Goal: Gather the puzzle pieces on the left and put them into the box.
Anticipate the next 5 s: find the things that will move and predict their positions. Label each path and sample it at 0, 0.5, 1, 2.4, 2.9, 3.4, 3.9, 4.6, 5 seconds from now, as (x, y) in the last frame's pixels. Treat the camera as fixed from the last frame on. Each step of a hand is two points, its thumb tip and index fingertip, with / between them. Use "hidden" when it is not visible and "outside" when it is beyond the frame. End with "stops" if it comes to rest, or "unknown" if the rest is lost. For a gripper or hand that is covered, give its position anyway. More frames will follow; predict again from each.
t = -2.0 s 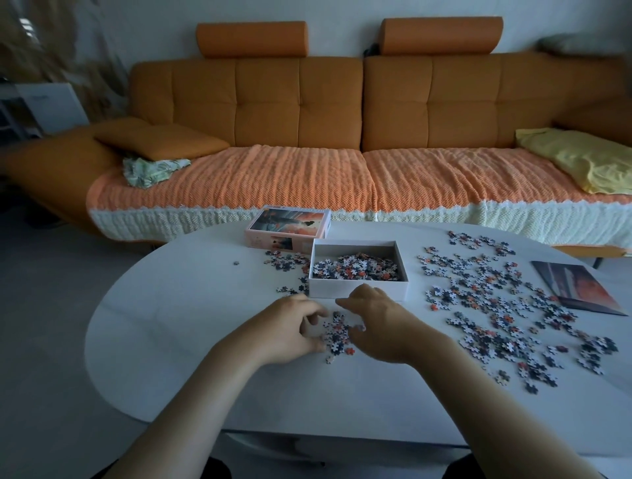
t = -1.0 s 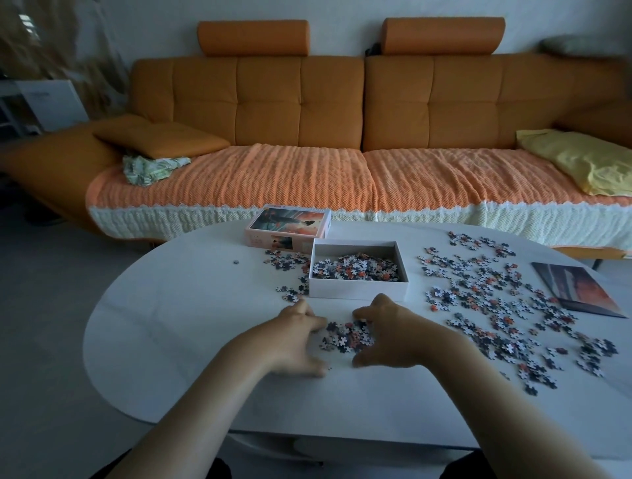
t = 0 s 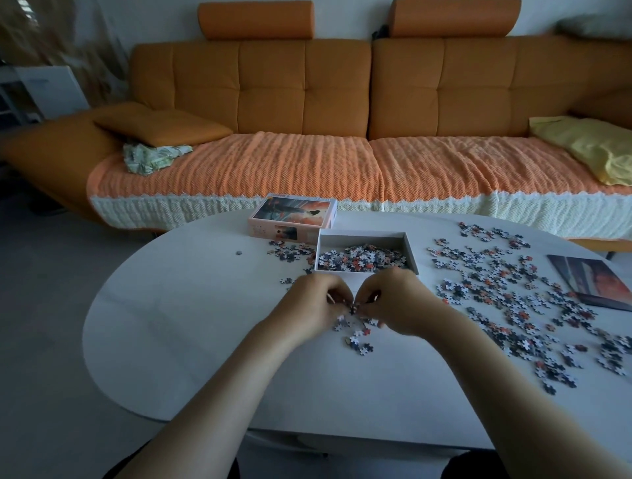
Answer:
small bunch of puzzle pieces: (354, 307) (360, 253) (354, 331) (350, 332) (348, 328) (349, 325) (350, 328) (363, 258) (348, 325)
left hand: (344, 307)/(353, 303) (351, 248)/(361, 243) (348, 265)/(354, 253) (353, 343)/(351, 321) (359, 342)/(352, 327) (353, 340)/(350, 323) (347, 339)/(348, 331) (356, 258)/(359, 264) (349, 280)/(357, 277)
right hand: (361, 310)/(358, 310) (367, 251)/(354, 240) (376, 259)/(368, 258) (350, 349)/(350, 321) (350, 336)/(350, 325) (348, 342)/(346, 325) (355, 338)/(349, 337) (371, 255)/(359, 255) (364, 285)/(351, 285)

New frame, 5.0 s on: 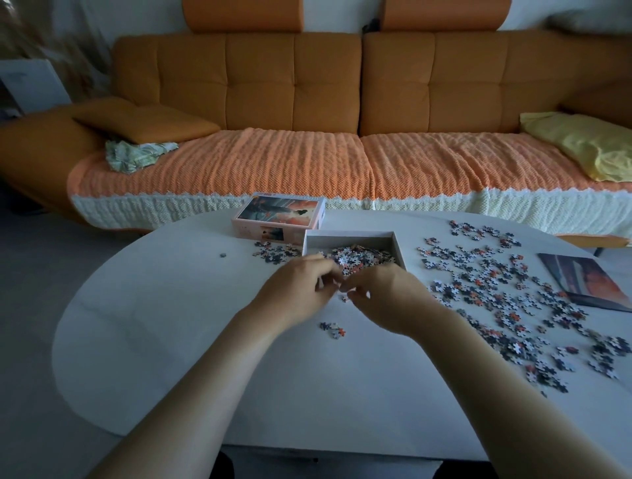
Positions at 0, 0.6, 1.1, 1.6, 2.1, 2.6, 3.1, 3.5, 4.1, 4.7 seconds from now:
open white puzzle box: (353, 260) (353, 260) (353, 260) (353, 260) (353, 260) (353, 260) (360, 260) (369, 264) stops
small bunch of puzzle pieces: (334, 330) (334, 330) (333, 332) (333, 334) (340, 259) hidden hidden hidden hidden hidden
left hand: (335, 282)/(343, 279) (331, 325)/(334, 316) (325, 317)/(325, 316) (337, 334)/(342, 332) (334, 256)/(337, 257) (349, 273)/(341, 258) (326, 263)/(322, 230) (329, 269)/(340, 258) (333, 261)/(333, 237) (237, 272)/(227, 245)
right hand: (350, 288)/(337, 288) (353, 311)/(347, 310) (342, 330)/(333, 324) (362, 292)/(359, 295) (364, 262)/(357, 255) (357, 281)/(354, 258) (339, 290)/(337, 260) (340, 285)/(347, 260) (353, 279)/(344, 245) (245, 268)/(247, 242)

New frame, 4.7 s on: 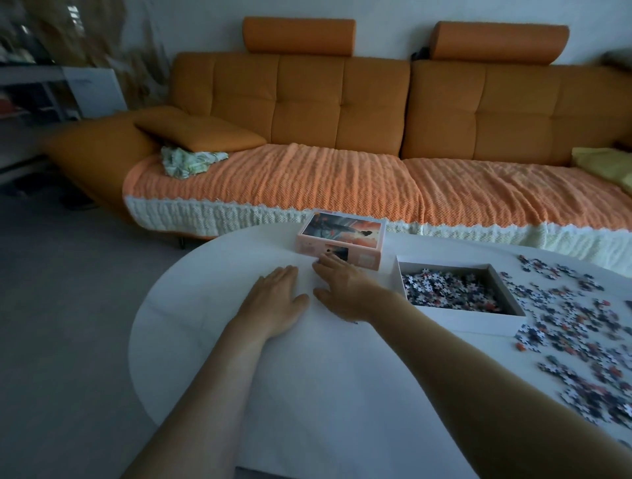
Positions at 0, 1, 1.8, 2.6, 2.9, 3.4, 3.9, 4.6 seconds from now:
small bunch of puzzle pieces: hidden (331, 308) (404, 370) (435, 381) (476, 377) (463, 369) (448, 355) (457, 318)
left hand: (306, 290)/(294, 261) (342, 313)/(337, 273) (375, 319)/(372, 285) (458, 403)/(423, 329) (482, 380)/(480, 357) (452, 384)/(425, 316) (447, 374)/(441, 330) (448, 321)/(456, 316)
right hand: (314, 287)/(314, 259) (342, 307)/(335, 291) (439, 349)/(406, 337) (452, 334)/(442, 288) (499, 344)/(469, 328) (463, 392)/(459, 330) (445, 380)/(447, 334) (456, 330)/(458, 322)

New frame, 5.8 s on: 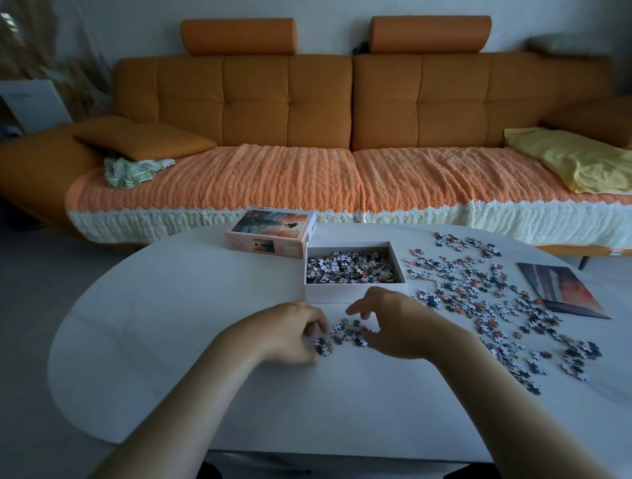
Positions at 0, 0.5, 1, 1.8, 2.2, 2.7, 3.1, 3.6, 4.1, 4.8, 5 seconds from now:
small bunch of puzzle pieces: (343, 336) (344, 329) (344, 326) (349, 264) (352, 267) (344, 327) (339, 325) (347, 320) (343, 324) (338, 266) hidden
left hand: (321, 350)/(330, 328) (337, 341)/(338, 301) (348, 337)/(346, 320) (344, 266)/(348, 257) (345, 271)/(346, 265) (343, 371)/(330, 342) (341, 336)/(335, 315) (343, 321)/(340, 323) (343, 319)/(350, 318) (332, 263)/(337, 265) (343, 279)/(346, 274)
right hand: (362, 329)/(345, 312) (359, 336)/(352, 310) (347, 338)/(346, 320) (354, 268)/(345, 253) (360, 266)/(362, 249) (349, 315)/(330, 302) (345, 326)/(339, 326) (362, 315)/(355, 320) (370, 265)/(361, 259) (351, 287)/(351, 269) (348, 291)/(345, 273)

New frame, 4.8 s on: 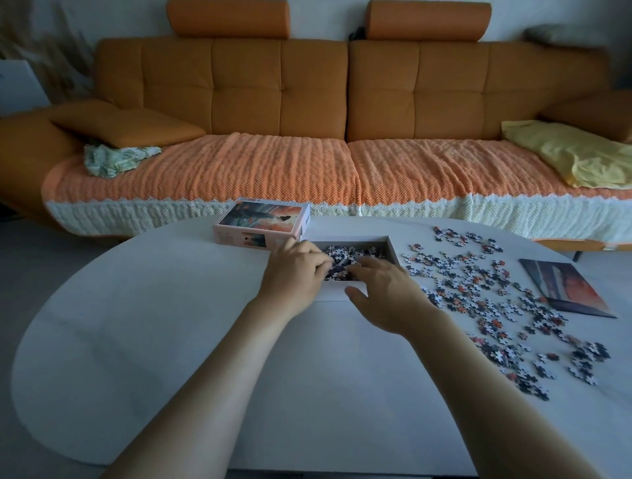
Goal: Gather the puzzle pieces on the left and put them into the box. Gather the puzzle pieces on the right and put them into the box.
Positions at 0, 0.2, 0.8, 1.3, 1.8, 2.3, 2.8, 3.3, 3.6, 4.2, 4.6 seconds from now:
large bunch of puzzle pieces: (515, 337) (515, 337) (515, 337) (507, 343) (510, 352) (475, 349) (441, 350) (445, 350) (397, 355) (351, 357) (351, 357)
left hand: (328, 259)/(332, 261) (339, 276)/(343, 271) (441, 316)/(453, 283) (495, 352)/(477, 298) (531, 370)/(508, 312) (472, 360)/(449, 307) (454, 363)/(423, 301) (457, 386)/(427, 306) (423, 394)/(396, 306) (343, 319)/(340, 278) (340, 305)/(333, 268)
right hand: (348, 284)/(348, 266) (344, 289)/(341, 269) (452, 312)/(450, 281) (514, 336)/(482, 321) (503, 326)/(493, 298) (473, 319)/(463, 288) (444, 315)/(426, 293) (464, 341)/(470, 309) (405, 338)/(403, 308) (360, 302)/(349, 297) (387, 295)/(364, 277)

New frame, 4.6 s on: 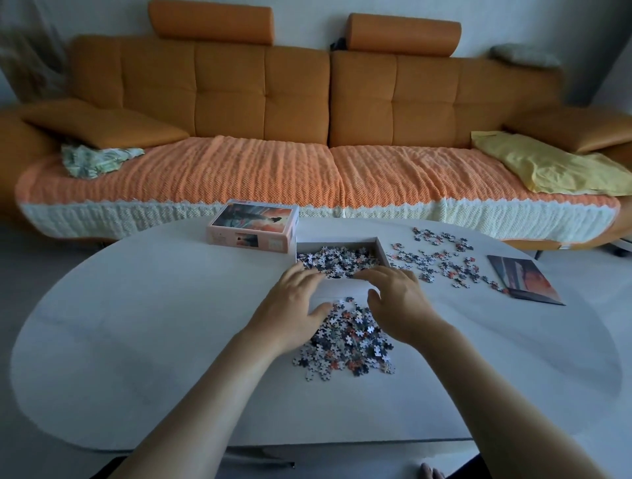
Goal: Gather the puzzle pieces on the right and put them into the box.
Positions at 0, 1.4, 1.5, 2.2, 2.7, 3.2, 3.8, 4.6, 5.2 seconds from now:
large bunch of puzzle pieces: (345, 342) (343, 260) (341, 259) (341, 343) (341, 343) (341, 343) (354, 335) (347, 327) (346, 324)
left hand: (333, 297)/(325, 264) (332, 260)/(337, 254) (334, 263)/(342, 258) (333, 283)/(311, 244) (321, 287)/(310, 248) (338, 296)/(333, 258) (363, 352)/(358, 302) (343, 333)/(348, 308) (340, 331)/(351, 318)
right hand: (375, 288)/(354, 272) (354, 261)/(352, 258) (350, 261)/(342, 260) (327, 277)/(322, 275) (316, 283)/(307, 268) (340, 278)/(337, 267) (363, 338)/(351, 309) (350, 334)/(350, 310) (347, 330)/(350, 324)

